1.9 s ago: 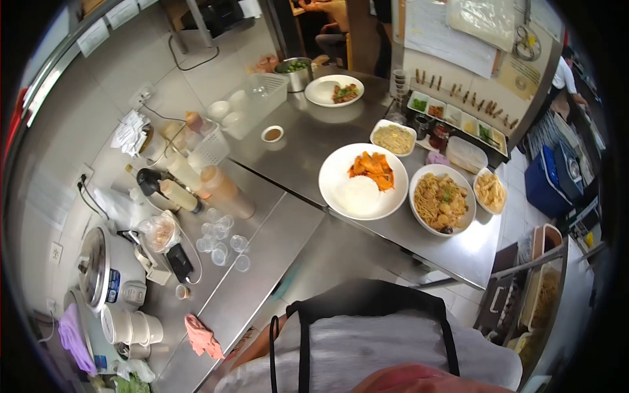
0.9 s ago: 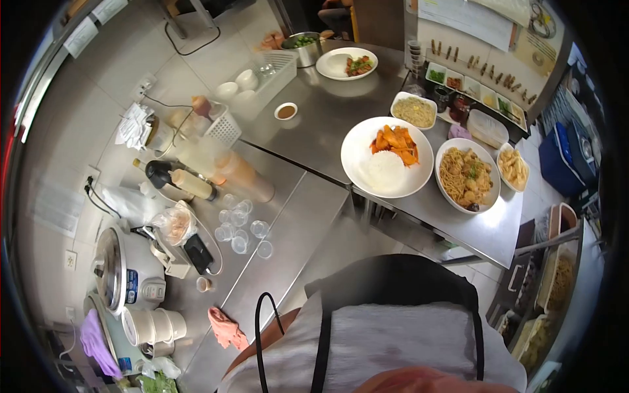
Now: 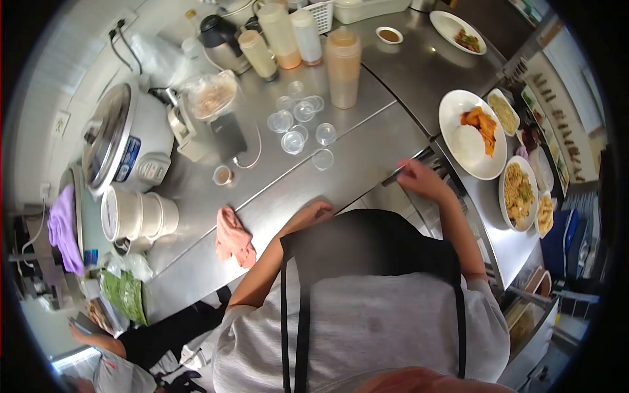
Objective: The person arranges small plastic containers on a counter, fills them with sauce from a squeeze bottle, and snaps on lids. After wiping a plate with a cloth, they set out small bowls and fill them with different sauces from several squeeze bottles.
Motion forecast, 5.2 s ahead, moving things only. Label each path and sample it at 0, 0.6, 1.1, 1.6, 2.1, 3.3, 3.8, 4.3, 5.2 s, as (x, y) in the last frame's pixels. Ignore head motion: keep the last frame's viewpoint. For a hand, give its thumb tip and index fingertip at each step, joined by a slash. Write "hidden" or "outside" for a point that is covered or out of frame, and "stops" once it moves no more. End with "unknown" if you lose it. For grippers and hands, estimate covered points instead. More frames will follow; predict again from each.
brown sauce squeeze bottle: (343, 69) (340, 68) (342, 70) (339, 84) (345, 81) (361, 67) (332, 51) (342, 54) (342, 54)
small clear lidded sauce cup: (280, 122) (280, 122) (280, 122) (287, 123) (293, 130) (296, 106) hidden hidden hidden
left hand: (330, 216)/(330, 210) (290, 175)/(280, 170) (282, 127)/(258, 112) (282, 123)/(274, 112) (276, 114)/(276, 111) (277, 103)/(294, 100) (273, 96)/(294, 94) (280, 102)/(298, 99) (314, 113)/(334, 110)
right hand: (401, 179)/(400, 166) (330, 81)/(351, 45) (339, 86)/(342, 49) (341, 97)/(319, 68) (348, 93)/(319, 73) (353, 75)/(333, 70) (334, 68)/(345, 35) (337, 151)/(335, 118) (326, 121)/(329, 111)

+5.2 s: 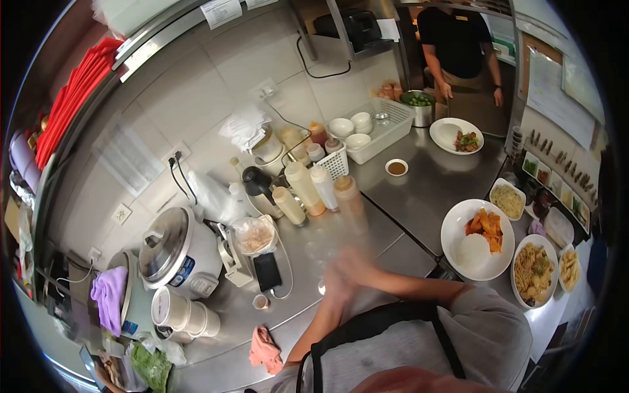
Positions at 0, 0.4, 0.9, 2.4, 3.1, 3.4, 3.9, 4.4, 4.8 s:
small clear lidded sauce cup: hidden hidden hidden hidden (342, 270) (312, 274) (251, 285) (256, 298) (256, 299)
left hand: (330, 259)/(345, 255) (332, 264)/(352, 265) (329, 261)/(348, 267) (336, 262)/(349, 268) (326, 266)/(338, 267) (293, 265)/(311, 267) (247, 284)/(250, 283) (253, 296)/(245, 296) (324, 294)/(314, 281)
right hand: (339, 265)/(342, 255) (344, 270)/(349, 268) (345, 269)/(351, 264) (351, 268)/(353, 270) (345, 267)/(344, 267) (374, 256)/(376, 248) (376, 259)/(377, 253) (375, 259)/(377, 250) (349, 285)/(348, 274)

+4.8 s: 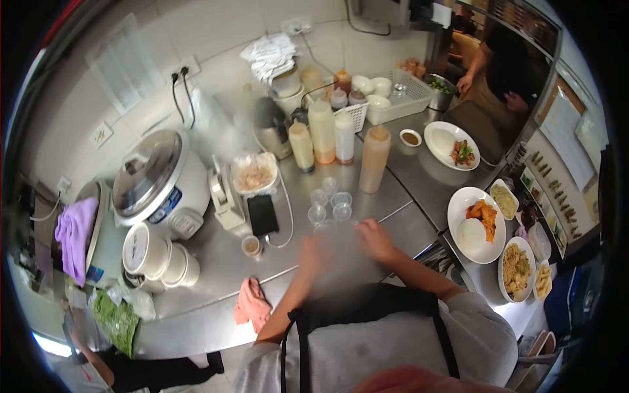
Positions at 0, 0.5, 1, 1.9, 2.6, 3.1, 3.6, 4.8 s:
left hand: (330, 248)/(322, 232) (353, 237)/(345, 219) (340, 224)/(323, 213) (340, 235)/(328, 218) (349, 231)/(333, 212) (348, 216)/(330, 197) (347, 213)/(328, 193) (343, 218)/(326, 202)
right hand: (357, 242)/(358, 230) (364, 215)/(357, 215) (370, 189)/(390, 169) (371, 176)/(353, 175) (373, 174)/(357, 175) (373, 158)/(357, 156) (376, 154)/(360, 151) (382, 176)/(383, 169)

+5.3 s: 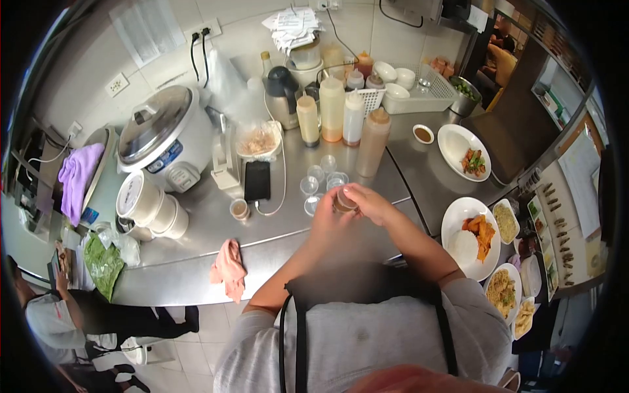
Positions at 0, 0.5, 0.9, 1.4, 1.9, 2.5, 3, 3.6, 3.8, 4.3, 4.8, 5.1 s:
brown sauce squeeze bottle: (374, 142) (374, 142) (374, 142) (374, 142) (374, 142) (374, 142) (373, 143) (368, 156) (370, 148) (373, 150) (371, 157) (361, 134)
small clear lidded sauce cup: (345, 199) (330, 206) (302, 213) (275, 216) (266, 211) (242, 200) (236, 203) stops
left hand: (353, 212)/(342, 188) (333, 208)/(327, 195) (288, 200)/(302, 220) (258, 204)/(280, 209) (278, 210)/(279, 216) (235, 184)/(232, 194) (309, 192)/(294, 177) (325, 190)/(314, 176) (323, 182)/(316, 175) (306, 171)/(321, 175) (303, 168)/(318, 171) (298, 163)/(320, 168)
right hand: (346, 187)/(339, 193) (333, 200)/(337, 191) (299, 215)/(308, 208) (278, 224)/(290, 221) (277, 217)/(286, 224) (334, 182)/(348, 177) (361, 148)/(388, 127) (357, 161)/(340, 154) (352, 159)/(336, 154) (358, 158)/(342, 154) (366, 163)/(349, 148) (356, 153)/(379, 125)

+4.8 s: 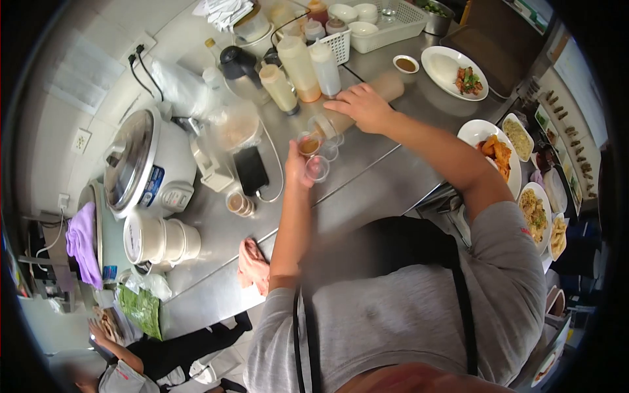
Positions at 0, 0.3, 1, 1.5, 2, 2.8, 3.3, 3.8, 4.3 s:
brown sauce squeeze bottle: (359, 105) (339, 85) (348, 94) stops
small clear lidded sauce cup: (310, 145) (304, 146) (324, 153) (340, 158) hidden hidden (332, 171) (231, 200) (229, 201)
small clear lidded sauce cup: (317, 173) (317, 173) (317, 173) (317, 173) (317, 173) (317, 173) (317, 173) (317, 173) (327, 152)
left hand: (290, 141)/(307, 138) (282, 138)/(307, 135) (331, 140)/(354, 133) (327, 149)/(352, 147) (317, 147)/(346, 146) (316, 156)/(335, 168) (327, 164)/(328, 170) (223, 195)/(217, 203) (334, 164)/(316, 156)
right hand: (355, 114)/(330, 104) (341, 107)/(355, 69) (335, 169)/(338, 153) (339, 162)/(343, 153) (338, 159)/(349, 153) (329, 165)/(335, 168) (343, 149)/(343, 159) (358, 114)/(372, 93) (340, 110)/(347, 73)

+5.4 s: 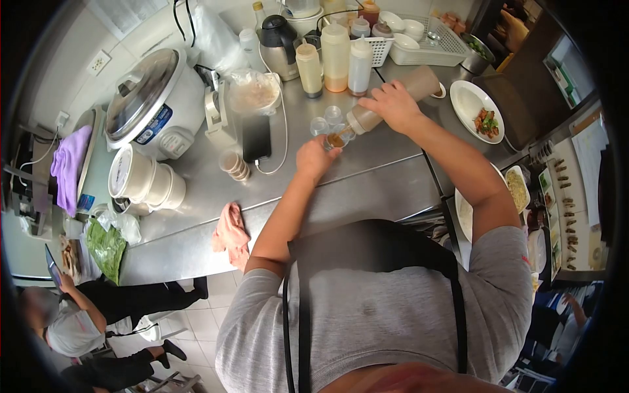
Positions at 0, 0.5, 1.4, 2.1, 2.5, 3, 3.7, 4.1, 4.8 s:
brown sauce squeeze bottle: (393, 101) (364, 82) (378, 88) stops
small clear lidded sauce cup: (335, 141) (334, 127) (364, 130) (353, 139) (353, 145) (341, 156) (227, 152) (224, 154) (219, 158)
small clear lidded sauce cup: (319, 126) (319, 126) (319, 126) (319, 126) (319, 126) (319, 126) (317, 132) (323, 125) (305, 146)
left hand: (339, 151)/(326, 139) (337, 138)/(322, 127) (326, 123)/(336, 119) (347, 128)/(353, 131) (346, 126)/(354, 136) (334, 131)/(338, 148) (216, 129)/(214, 138) (211, 132)/(216, 134) (316, 152)/(290, 131)
right hand: (380, 106)/(367, 103) (366, 103)/(374, 69) (358, 142)/(366, 119) (348, 153)/(354, 128) (350, 148)/(356, 153) (344, 147)/(345, 153) (323, 137)/(316, 117) (321, 130)/(322, 119) (366, 96)/(393, 77)

